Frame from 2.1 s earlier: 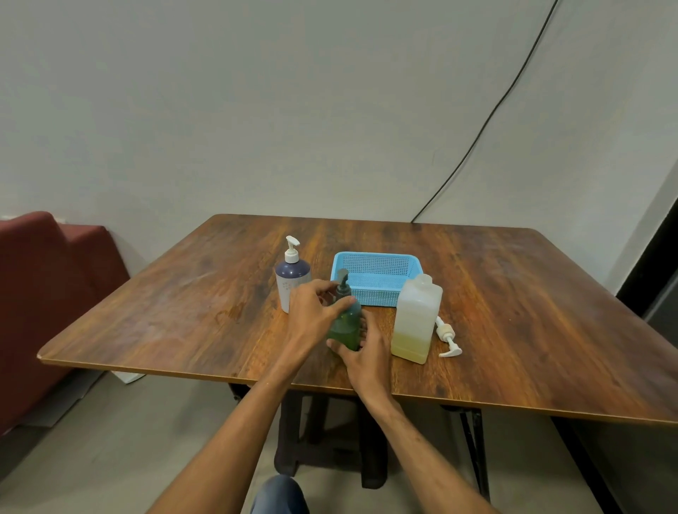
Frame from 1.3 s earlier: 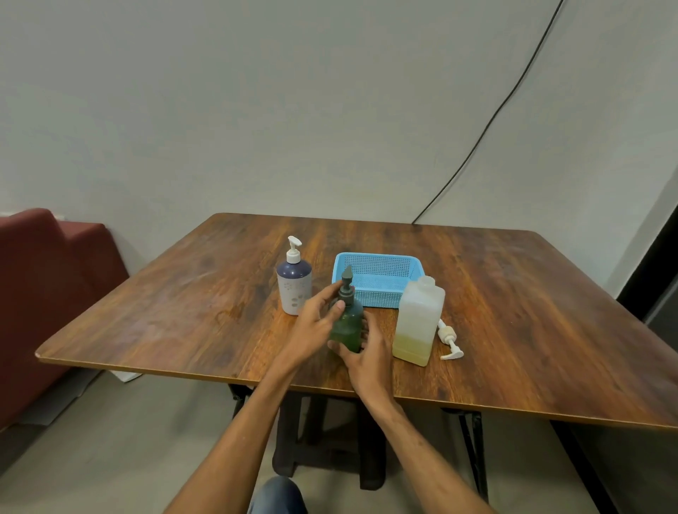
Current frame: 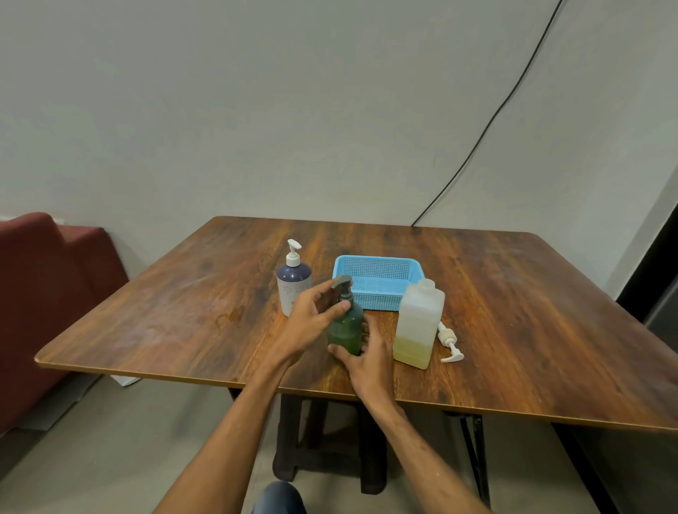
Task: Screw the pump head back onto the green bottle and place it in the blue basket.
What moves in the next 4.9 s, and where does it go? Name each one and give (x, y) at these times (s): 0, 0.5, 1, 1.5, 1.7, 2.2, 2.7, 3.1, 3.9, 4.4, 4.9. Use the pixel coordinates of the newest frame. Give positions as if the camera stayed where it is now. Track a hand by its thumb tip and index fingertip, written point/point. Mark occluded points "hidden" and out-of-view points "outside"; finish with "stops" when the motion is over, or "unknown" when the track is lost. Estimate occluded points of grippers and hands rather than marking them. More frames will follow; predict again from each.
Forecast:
green bottle: (346, 330) (347, 330) (349, 331) (352, 330) (347, 331) (349, 330) (349, 330) (348, 329) (349, 298) (367, 247) (367, 254)
dark green pump head: (343, 285) (345, 284) (346, 285) (347, 284) (347, 284) (347, 284) (347, 284) (346, 284) (357, 250) (371, 202) (370, 220)
left hand: (349, 305)/(350, 281) (348, 304)/(350, 285) (352, 303)/(346, 289) (358, 299)/(345, 286) (350, 303)/(350, 285) (355, 301)/(347, 287) (352, 303)/(345, 287) (352, 305)/(345, 286) (347, 274)/(335, 252) (350, 238)/(347, 228) (353, 247)/(349, 238)
right hand: (328, 344)/(355, 309) (330, 345)/(355, 309) (331, 344)/(356, 309) (330, 345)/(356, 309) (329, 345)/(356, 309) (330, 345)/(354, 309) (331, 345)/(356, 309) (326, 343)/(355, 307) (337, 299)/(362, 272) (359, 250)/(369, 225) (363, 260)/(362, 236)

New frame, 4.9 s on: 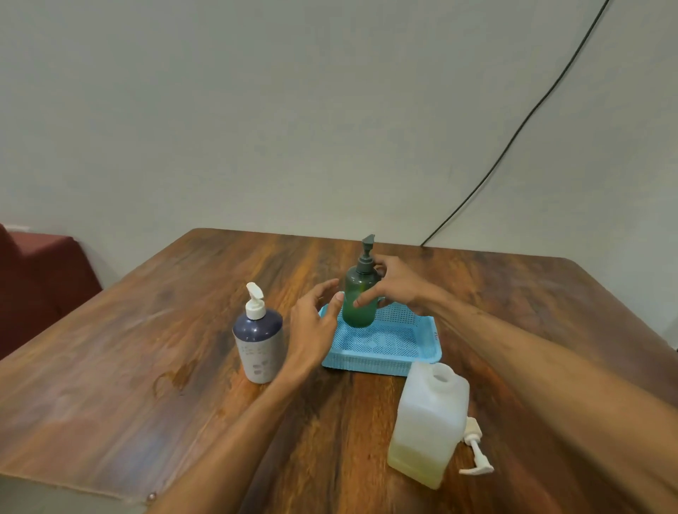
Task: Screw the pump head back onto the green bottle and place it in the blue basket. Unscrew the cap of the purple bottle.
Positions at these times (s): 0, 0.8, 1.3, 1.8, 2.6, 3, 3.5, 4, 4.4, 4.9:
green bottle: (360, 298) (348, 317) (344, 321) stops
dark green pump head: (367, 251) (350, 272) stops
purple bottle: (260, 346) (260, 346) (260, 346) (260, 346) (260, 346) (257, 345) (291, 413) (301, 421) stops
white pump head: (255, 302) (255, 302) (255, 302) (255, 302) (255, 302) (255, 304) (293, 361) (290, 378) stops
left hand: (340, 292)/(335, 277) (329, 300)/(327, 287) (324, 312)/(321, 294) (288, 371)/(288, 344) (233, 349)/(217, 326) (252, 347)/(233, 313) (283, 414)/(274, 365) (297, 386)/(308, 355) (315, 384)/(298, 361) (308, 390)/(302, 360)
right hand: (355, 307)/(356, 271) (347, 326)/(351, 289) (370, 296)/(381, 272) (341, 370)/(355, 342) (259, 390)/(290, 347) (233, 364)/(269, 315) (264, 424)/(315, 366) (265, 438)/(319, 374) (274, 434)/(324, 372) (273, 435)/(322, 373)

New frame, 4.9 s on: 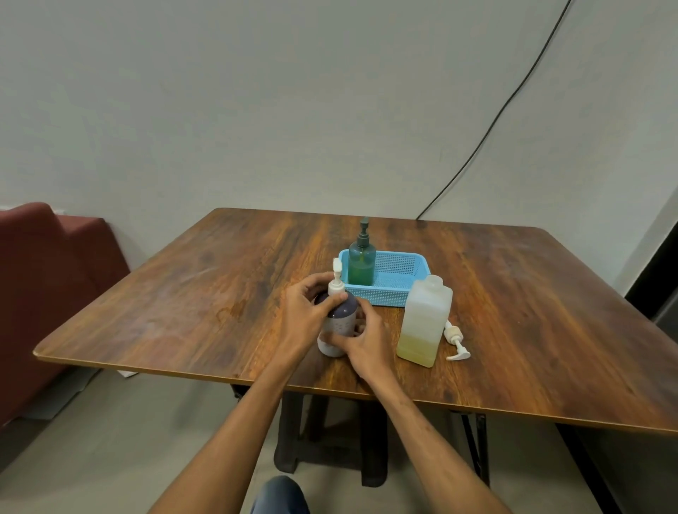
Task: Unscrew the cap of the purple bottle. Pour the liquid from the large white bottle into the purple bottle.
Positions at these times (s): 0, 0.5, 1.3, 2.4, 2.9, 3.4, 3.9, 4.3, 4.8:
purple bottle: (339, 323) (338, 323) (336, 322) (335, 320) (336, 321) (336, 321) (336, 322) (336, 315) (356, 311)
white pump head: (337, 279) (335, 279) (330, 243) (274, 322) (282, 330) (292, 337) stops
left hand: (345, 293)/(340, 275) (340, 291)/(335, 274) (344, 256)/(328, 239) (289, 323)/(277, 311) (296, 332)/(294, 321) (308, 332)/(289, 302) (344, 336)/(305, 293) (364, 331)/(321, 292) (378, 323)/(344, 282)
right hand: (319, 329)/(349, 293) (319, 330)/(349, 294) (319, 332)/(348, 297) (320, 334)/(349, 297) (320, 335)/(352, 297) (317, 336)/(355, 299) (351, 334)/(376, 306) (403, 335)/(458, 300) (402, 334)/(438, 298)

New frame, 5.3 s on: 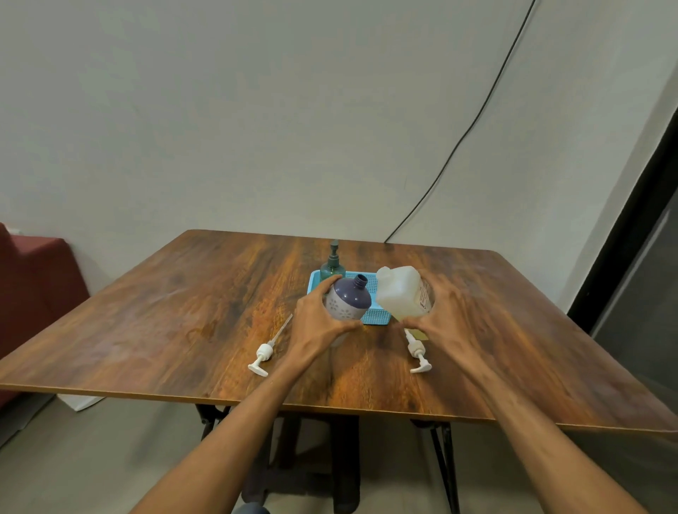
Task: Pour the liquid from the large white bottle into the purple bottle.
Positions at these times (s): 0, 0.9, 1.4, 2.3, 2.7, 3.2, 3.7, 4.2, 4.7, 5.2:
purple bottle: (346, 301) (363, 298) stops
large white bottle: (404, 297) (419, 281) (425, 279) stops
left hand: (363, 318)/(337, 280) (375, 319)/(354, 275) (380, 321)/(362, 275) (377, 320)/(362, 273) (378, 320)/(363, 274) (379, 320)/(363, 273) (378, 320)/(364, 274) (381, 323)/(365, 276) (380, 322)/(365, 276) (377, 318)/(361, 275)
right hand: (399, 324)/(413, 276) (432, 309)/(428, 256) (443, 306)/(435, 258) (441, 296)/(430, 248) (446, 296)/(431, 250) (447, 297)/(432, 250) (442, 292)/(428, 246) (444, 291)/(430, 245) (442, 291)/(429, 245) (436, 291)/(426, 244)

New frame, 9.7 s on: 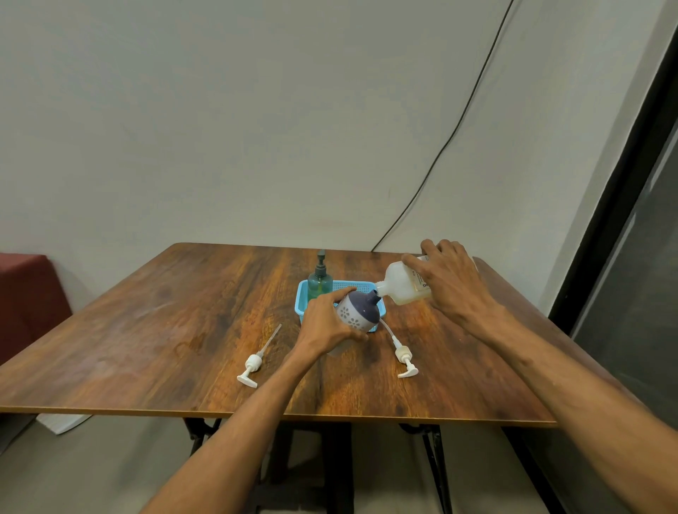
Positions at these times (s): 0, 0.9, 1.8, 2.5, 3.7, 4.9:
purple bottle: (357, 312) (358, 312) (359, 313) (360, 314) (362, 317) (355, 339)
large white bottle: (408, 282) (407, 281) (407, 282) (407, 281) (410, 292) (459, 344)
left hand: (367, 335)/(350, 290) (369, 337)/(351, 290) (369, 338)/(353, 292) (370, 337)/(352, 293) (378, 334)/(355, 295) (372, 352)/(342, 312)
right hand: (423, 291)/(404, 252) (424, 291)/(403, 254) (423, 291)/(404, 255) (429, 291)/(406, 258) (425, 317)/(422, 266) (434, 351)/(484, 328)

